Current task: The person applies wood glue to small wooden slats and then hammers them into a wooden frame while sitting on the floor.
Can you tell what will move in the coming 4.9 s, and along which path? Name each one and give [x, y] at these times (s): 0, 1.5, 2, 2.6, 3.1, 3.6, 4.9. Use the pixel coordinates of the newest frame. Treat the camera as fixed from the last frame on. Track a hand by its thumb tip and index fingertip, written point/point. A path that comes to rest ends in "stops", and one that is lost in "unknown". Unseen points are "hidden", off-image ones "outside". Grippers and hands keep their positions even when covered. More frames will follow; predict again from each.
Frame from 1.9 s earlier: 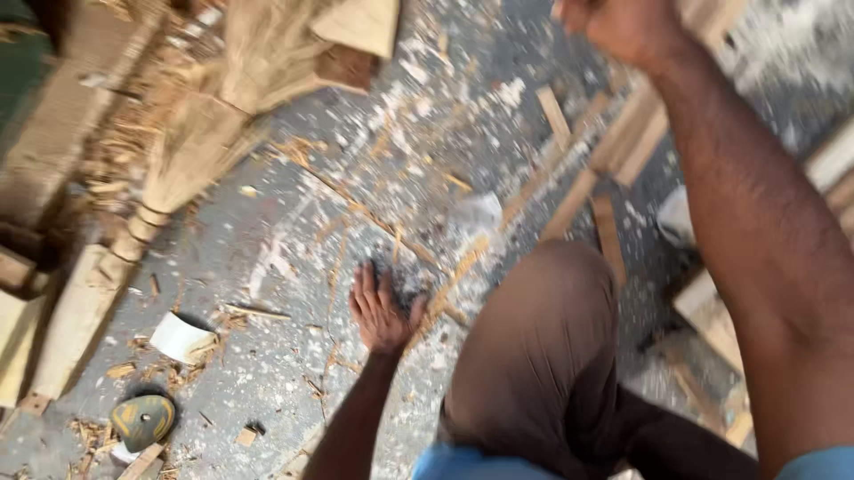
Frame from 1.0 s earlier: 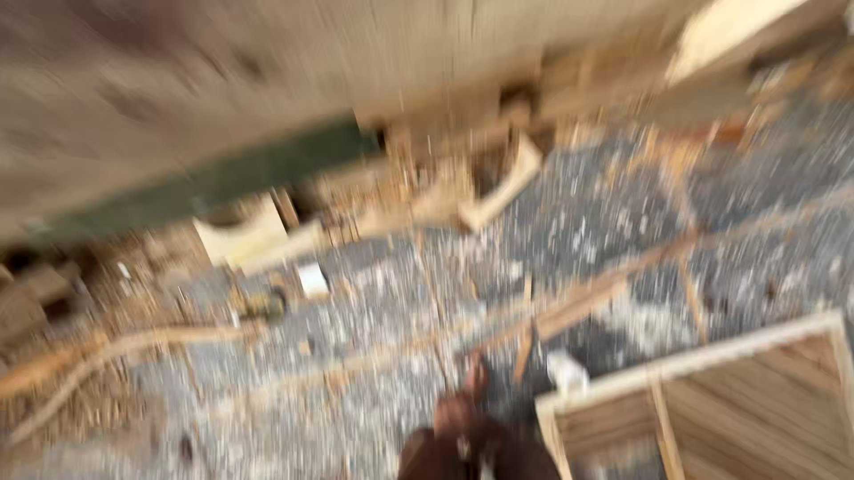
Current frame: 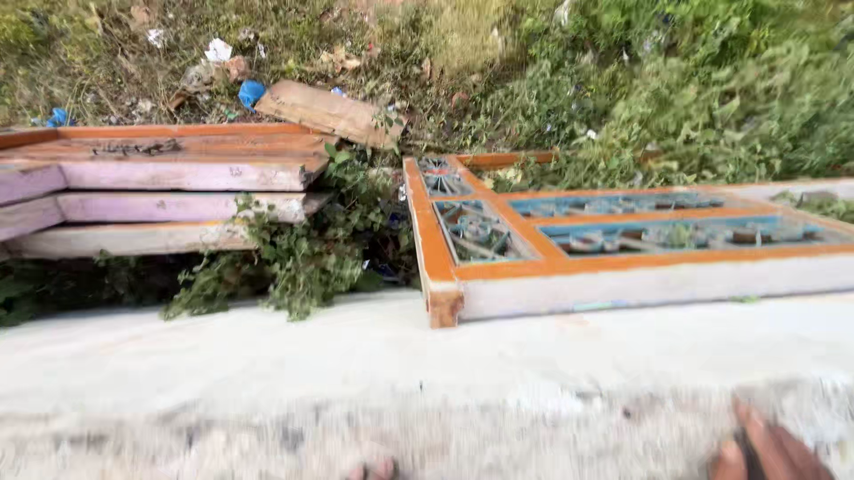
right hand: [715, 401]/[726, 381] [637, 395]/[631, 387] [672, 382]/[666, 376] [551, 290]/[539, 282] [534, 205]/[529, 196] [670, 338]/[675, 330] [646, 294]/[660, 293]

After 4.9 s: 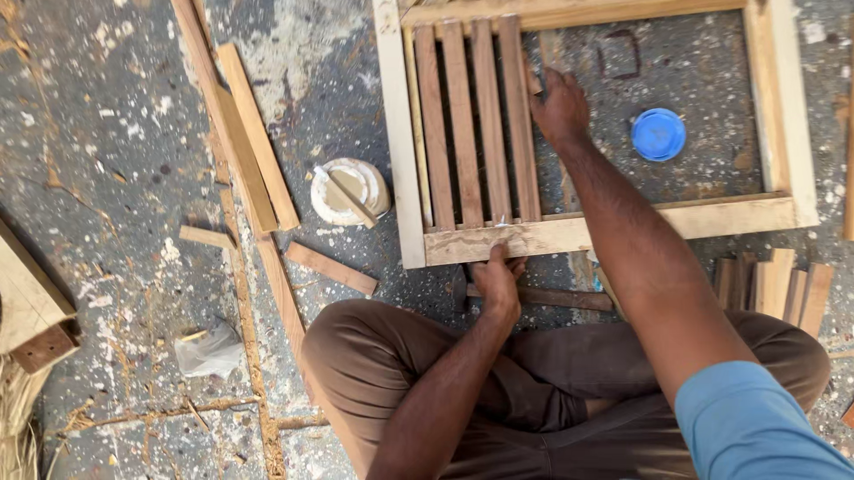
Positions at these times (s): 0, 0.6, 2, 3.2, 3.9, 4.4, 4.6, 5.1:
short wooden spacer strip: [532, 80] [529, 85] [668, 193] [535, 265] [516, 269] [521, 261] [507, 251] [517, 257]
dark brown wooden slat: hidden hidden [823, 362] [823, 362] [765, 343] [767, 351] outside [828, 336]
left hand: [500, 243]/[504, 244] [488, 239]/[495, 238] [494, 236]/[501, 234] [549, 275]/[541, 255] [531, 278]/[523, 262] [539, 273]/[526, 251] [523, 265]/[513, 251] [534, 272]/[523, 263]
right hand: [533, 96]/[548, 72] [522, 94]/[534, 73] [665, 234]/[666, 209] [556, 296]/[547, 272] [750, 401]/[765, 396] [749, 405]/[751, 399] outside/[839, 404] [846, 325]/outside

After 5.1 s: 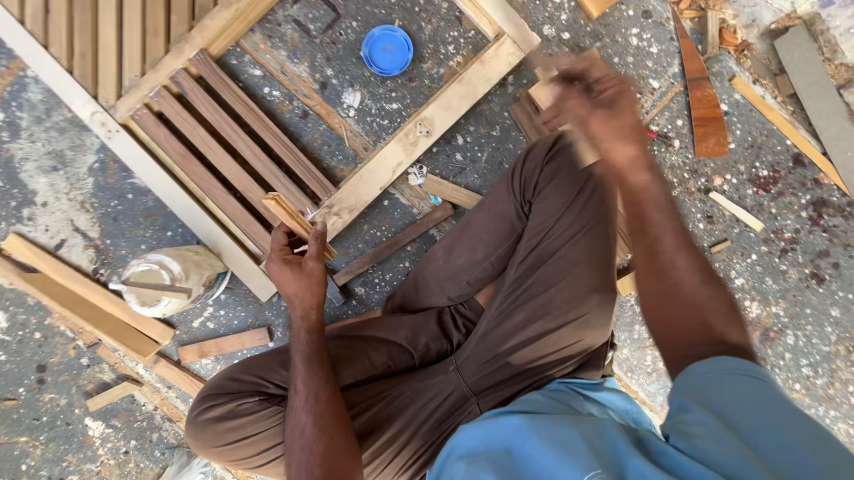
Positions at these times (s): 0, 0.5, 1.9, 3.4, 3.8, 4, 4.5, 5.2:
short wooden spacer strip: [298, 224] [307, 234] [311, 231] [320, 215] [314, 216] [316, 216] [307, 230] [307, 230]
dark brown wooden slat: [566, 107] [613, 110] hidden [601, 150] stops
light wooden slat: [544, 99] [544, 99] [616, 111] [380, 145] [355, 151] [352, 163] [333, 164] [345, 152]
white glue jar: [171, 280] [171, 280] [171, 280] [171, 280] [171, 280] [171, 280] [161, 316] [158, 313]
wooden glue applicator stick: [149, 289] [149, 289] [149, 289] [149, 289] [149, 289] [149, 289] [149, 289] [142, 330]
left hand: [321, 225]/[311, 225] [332, 234]/[320, 235] [342, 234]/[326, 233] [333, 226]/[305, 228] [328, 229]/[303, 230] [322, 224]/[288, 233] [234, 268]/[200, 336] [201, 278]/[175, 330]
right hand: [555, 90]/[552, 66] [623, 174]/[636, 157] [647, 104]/[624, 80] [387, 181]/[375, 164] [380, 205]/[368, 172] [374, 210]/[364, 181] [366, 213]/[352, 196] [183, 319]/[161, 303]

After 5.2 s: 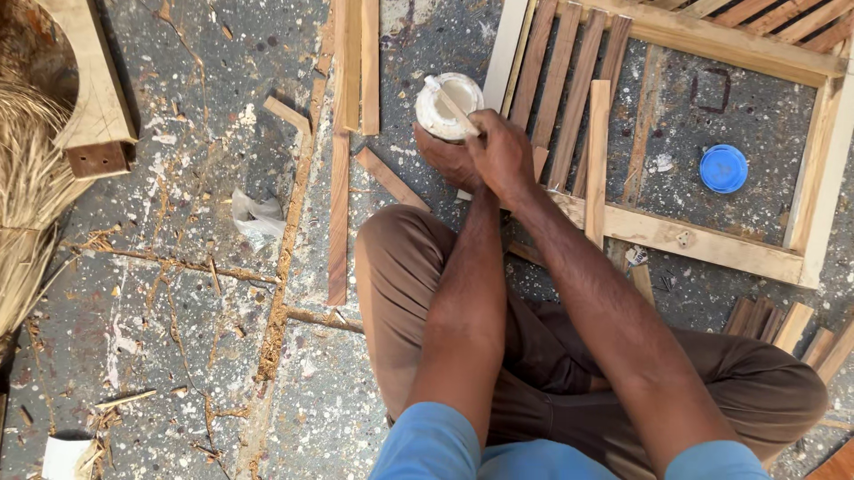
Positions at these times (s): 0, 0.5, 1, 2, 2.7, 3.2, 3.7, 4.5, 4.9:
light wooden slat: [596, 163] [596, 163] [596, 163] [596, 163] [599, 154] [615, 139] [632, 141] [628, 134] [627, 122]
white glue jar: [450, 108] [456, 110] [455, 113] [493, 105] stops
wooden glue applicator stick: [454, 108] [496, 102] [468, 107] [616, 137] [775, 263] [759, 303] [760, 308] [763, 313] [741, 315]
left hand: [474, 121]/[416, 125] [485, 122]/[421, 118] [491, 126]/[426, 119] [532, 167]/[512, 164] [657, 228]/[647, 221] [694, 220]/[678, 208] [713, 218]/[694, 206] [716, 219]/[701, 202] [719, 216]/[701, 202]
right hand: [467, 134]/[475, 109] [508, 105]/[510, 97] [472, 105]/[470, 100] [668, 153]/[663, 152] [798, 294]/[800, 273] [786, 333]/[801, 317] [784, 339]/[800, 327] [778, 345]/[799, 331] [765, 351]/[782, 337]

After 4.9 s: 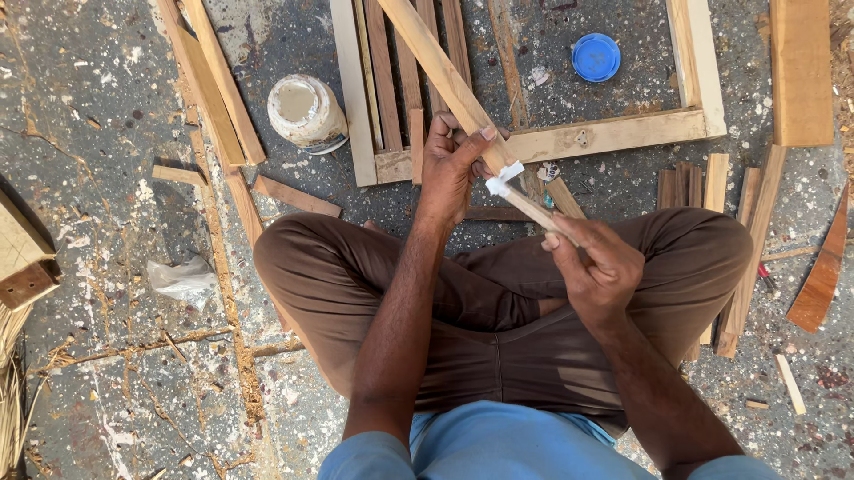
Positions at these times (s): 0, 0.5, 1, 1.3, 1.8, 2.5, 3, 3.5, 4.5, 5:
light wooden slat: [446, 77] [441, 73] [464, 104] [479, 113] [467, 112] [464, 104] [457, 35] [486, 73] [467, 99] [459, 103]
wooden glue applicator stick: [530, 208] [531, 208] [587, 191] [578, 191] [544, 215] [566, 188] [679, 164] [701, 88] [650, 47] [632, 49]
left hand: [486, 130]/[471, 124] [489, 132]/[474, 125] [495, 130]/[499, 124] [505, 131]/[520, 123] [491, 127]/[505, 121] [492, 125]/[499, 116] [517, 96]/[507, 69] [500, 85]/[491, 54] [473, 103]/[468, 56] [467, 107]/[465, 66]
right hand: [559, 231]/[564, 213] [565, 234]/[566, 214] [606, 227]/[618, 204] [582, 226]/[602, 207] [568, 235]/[576, 230] [583, 221]/[595, 209] [679, 202]/[705, 182] [714, 143]/[736, 118] [668, 104]/[680, 82] [665, 78]/[650, 69]

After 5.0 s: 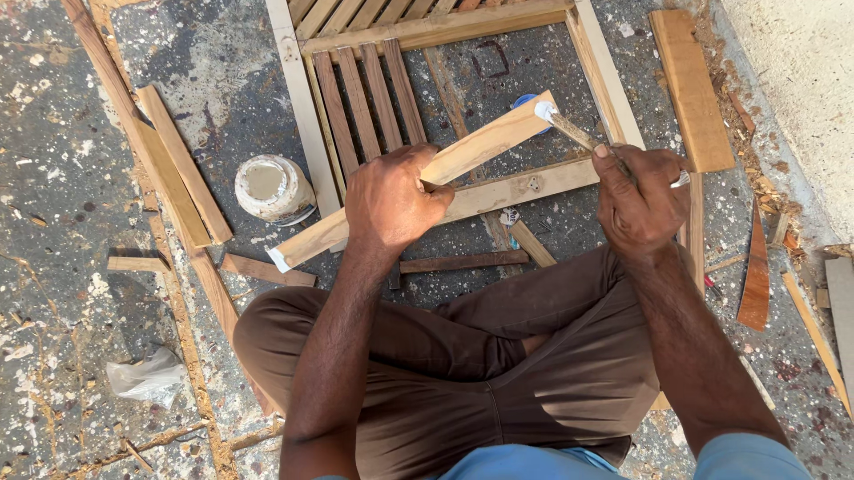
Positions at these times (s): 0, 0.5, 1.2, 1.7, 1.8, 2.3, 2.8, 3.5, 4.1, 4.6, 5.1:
light wooden slat: [416, 180] [412, 175] [408, 182] [408, 185] [406, 183] [408, 182] [400, 180] [403, 185] [406, 188] [401, 187] hidden
wooden glue applicator stick: [576, 133] [595, 140] [581, 140] [582, 111] [586, 124] [573, 132] [555, 142] [555, 141] [581, 135] [573, 150] [407, 170]
left hand: [442, 189]/[436, 154] [439, 183]/[427, 144] [438, 183]/[431, 150] [434, 185]/[429, 154] [432, 183]/[427, 155] [434, 184]/[428, 151] [429, 179]/[419, 142] [434, 185]/[426, 152] [434, 189]/[426, 154] [427, 186]/[419, 153] unknown
right hand: [606, 153]/[596, 148] [618, 170]/[626, 153] [601, 156]/[605, 136] [601, 134]/[600, 119] [605, 143]/[605, 126] [591, 152]/[595, 130] [575, 166]/[578, 143] [578, 166]/[584, 141] [594, 161]/[597, 140] [589, 173]/[597, 147] [434, 177]/[426, 151]

